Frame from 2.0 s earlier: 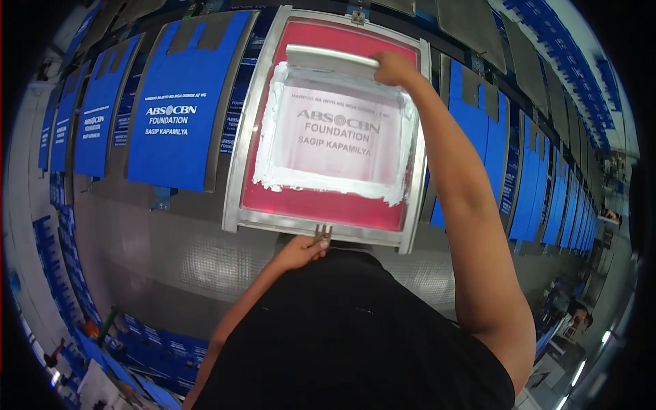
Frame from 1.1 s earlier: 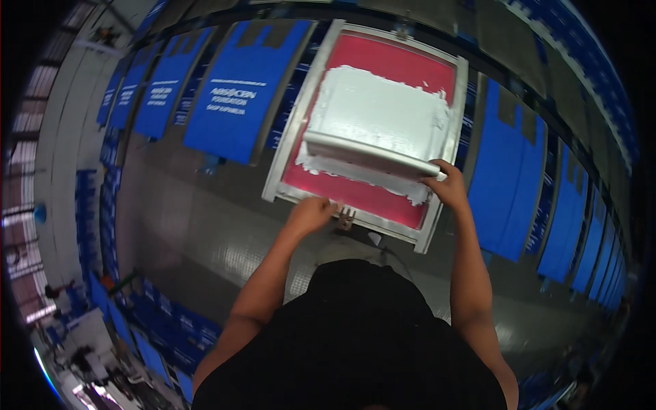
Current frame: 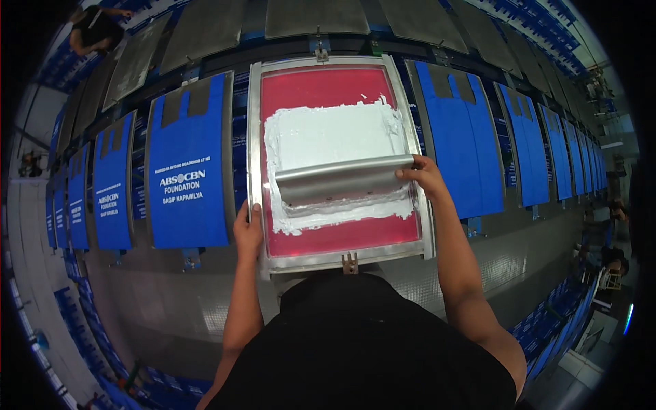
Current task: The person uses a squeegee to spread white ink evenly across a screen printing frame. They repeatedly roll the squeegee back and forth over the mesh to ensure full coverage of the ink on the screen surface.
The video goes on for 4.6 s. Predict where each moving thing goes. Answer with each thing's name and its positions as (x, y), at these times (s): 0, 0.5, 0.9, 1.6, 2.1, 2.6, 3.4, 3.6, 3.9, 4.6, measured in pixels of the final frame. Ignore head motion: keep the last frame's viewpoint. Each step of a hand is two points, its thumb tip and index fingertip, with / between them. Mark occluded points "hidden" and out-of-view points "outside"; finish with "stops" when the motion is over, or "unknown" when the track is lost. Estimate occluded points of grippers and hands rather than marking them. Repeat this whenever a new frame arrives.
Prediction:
metal squeegee: (344, 176) (346, 172) (348, 172) (347, 173) (346, 208) (334, 145) (340, 185) (346, 219) (333, 142) (342, 206)
left hand: (256, 206)/(249, 201) (261, 197)/(253, 195) (262, 200)/(253, 194) (295, 181)/(296, 171) (297, 220)/(299, 202) (294, 159)/(292, 148) (291, 197)/(290, 181) (298, 231)/(301, 215) (295, 159)/(287, 149) (291, 218)/(295, 204)
right hand: (399, 176)/(397, 162) (399, 170)/(398, 158) (401, 172)/(400, 161) (401, 172)/(392, 161) (399, 202)/(389, 191) (383, 146)/(375, 139) (398, 184)/(384, 174) (396, 210)/(385, 201) (386, 151)/(375, 138) (401, 203)/(386, 193)

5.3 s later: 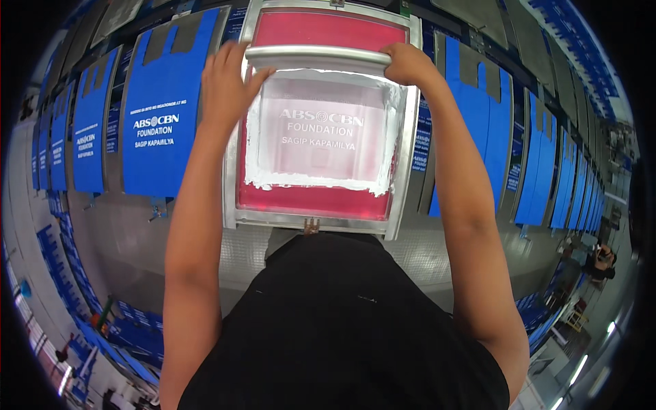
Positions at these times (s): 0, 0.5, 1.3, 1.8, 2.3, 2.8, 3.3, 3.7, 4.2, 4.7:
metal squeegee: (320, 56) (310, 56) (314, 165) (324, 142) (464, 176) (464, 168) (464, 167) (459, 166) (464, 182) (485, 202)
red screen printing frame: (324, 116) (321, 115) (320, 116) (322, 119) (457, 148) (456, 152) (458, 152) (454, 150) (457, 144) (457, 144)
left hand: (270, 78)/(254, 60) (313, 238)/(313, 247) (312, 230)/(304, 239) (216, 159)/(216, 155) (378, 173)/(364, 161) (394, 175)/(380, 165) (389, 167)/(373, 159) (388, 174)/(369, 163) (348, 279)/(341, 281) (274, 232)/(277, 232)
right hand: (395, 71)/(381, 55) (363, 63)/(349, 49) (375, 181)/(373, 161) (380, 155)/(381, 144) (499, 197)/(499, 184) (500, 187)/(499, 177) (498, 183)/(497, 173) (495, 184)/(495, 174) (502, 204)/(502, 191) (508, 214)/(510, 204)

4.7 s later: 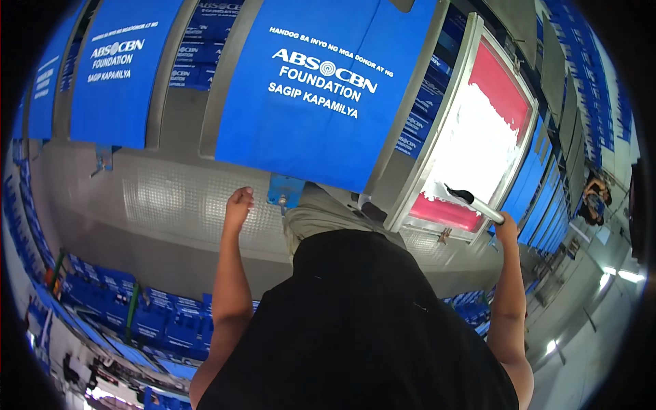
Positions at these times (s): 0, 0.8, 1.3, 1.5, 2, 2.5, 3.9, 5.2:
metal squeegee: (475, 204) (462, 197) (452, 199) (464, 212) (500, 154) (467, 205) (473, 167) (492, 135)
left hand: (251, 194)/(253, 193) (294, 214)/(288, 215) (445, 229)/(459, 213) (439, 212)/(449, 202) (481, 142)/(489, 135) (440, 198)/(452, 188) (449, 160)/(456, 151) (477, 130)/(476, 116)
right hand: (494, 223)/(498, 214) (489, 222)/(493, 212) (479, 223)/(479, 212) (476, 224)/(477, 218) (510, 175)/(510, 166) (484, 217)/(485, 209) (488, 184)/(487, 173) (505, 160)/(503, 145)

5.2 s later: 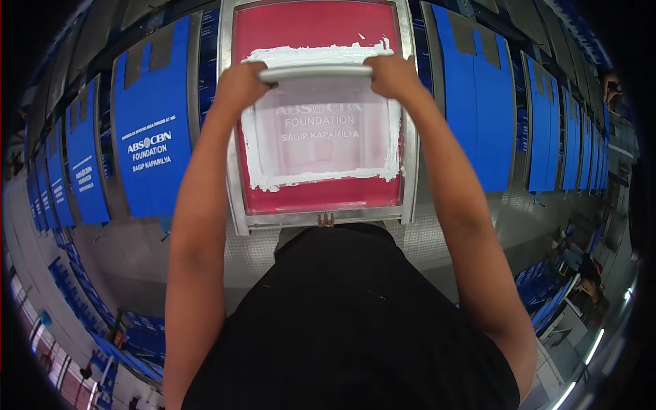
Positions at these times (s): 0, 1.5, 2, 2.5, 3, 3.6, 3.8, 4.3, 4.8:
metal squeegee: (317, 73) (315, 179) (324, 148) (383, 144) (479, 145) (471, 137) (473, 139) (465, 140) (484, 155)
red screen printing frame: (320, 108) (319, 107) (331, 109) (375, 110) (473, 125) (468, 121) (469, 124) (463, 120) (464, 115)
left hand: (273, 88)/(266, 77) (327, 222)/(322, 232) (233, 185)/(228, 185) (260, 184)/(252, 177) (410, 169)/(397, 161) (403, 159)/(386, 154) (404, 156)/(387, 151) (406, 167)/(386, 159) (356, 251)/(354, 252)
right hand: (381, 84)/(368, 70) (366, 182)/(361, 164) (380, 155)/(384, 136) (449, 153)/(448, 142) (517, 158)/(515, 148) (511, 149)/(508, 139) (510, 152)/(508, 141) (509, 156)/(508, 145) (515, 171)/(514, 157)

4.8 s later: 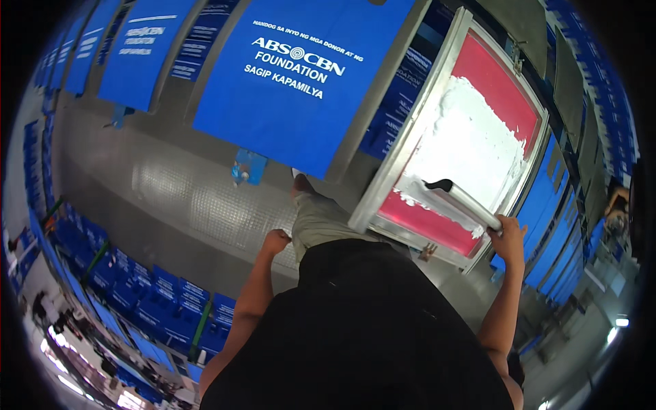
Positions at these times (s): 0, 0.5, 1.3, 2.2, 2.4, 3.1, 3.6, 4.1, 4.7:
metal squeegee: (465, 202) (470, 226) (452, 200) (470, 213) (490, 164) (450, 220) (464, 194) (479, 155) (480, 156)
left hand: (288, 237)/(286, 237) (251, 195)/(253, 193) (292, 216)/(288, 216) (445, 196)/(448, 188) (464, 146)/(472, 133) (413, 211)/(429, 198) (425, 178)/(436, 162) (445, 145)/(447, 128) (448, 146)/(449, 130)
right hand: (491, 233)/(496, 219) (487, 244)/(494, 232) (478, 232)/(484, 223) (487, 232)/(488, 220) (507, 191)/(508, 182) (473, 243)/(475, 229) (493, 216)/(492, 202) (502, 191)/(499, 177) (501, 193)/(499, 178)

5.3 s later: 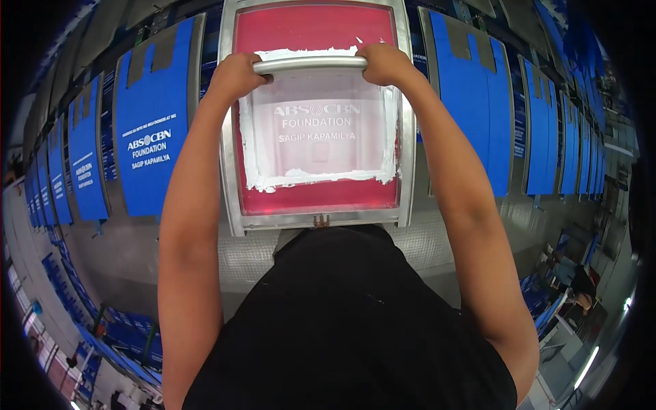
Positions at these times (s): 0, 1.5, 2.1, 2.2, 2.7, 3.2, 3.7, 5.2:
metal squeegee: (311, 65) (318, 167) (331, 145) (366, 142) (481, 149) (472, 140) (472, 164) (479, 187)
red screen printing frame: (318, 111) (311, 109) (325, 117) (357, 114) (469, 131) (465, 127) stops
left hand: (269, 78)/(260, 65) (317, 226)/(313, 239) (218, 180)/(213, 172) (246, 185)/(238, 175) (409, 168)/(395, 157) (405, 156)/(389, 147) (454, 179)/(449, 157) (445, 190)/(453, 174)
right hand: (375, 69)/(360, 56) (379, 173)/(380, 153) (394, 143)/(395, 134) (429, 150)/(431, 142) (517, 162)/(514, 151) (509, 153)/(506, 141) (510, 175)/(509, 163) (506, 188)/(501, 176)

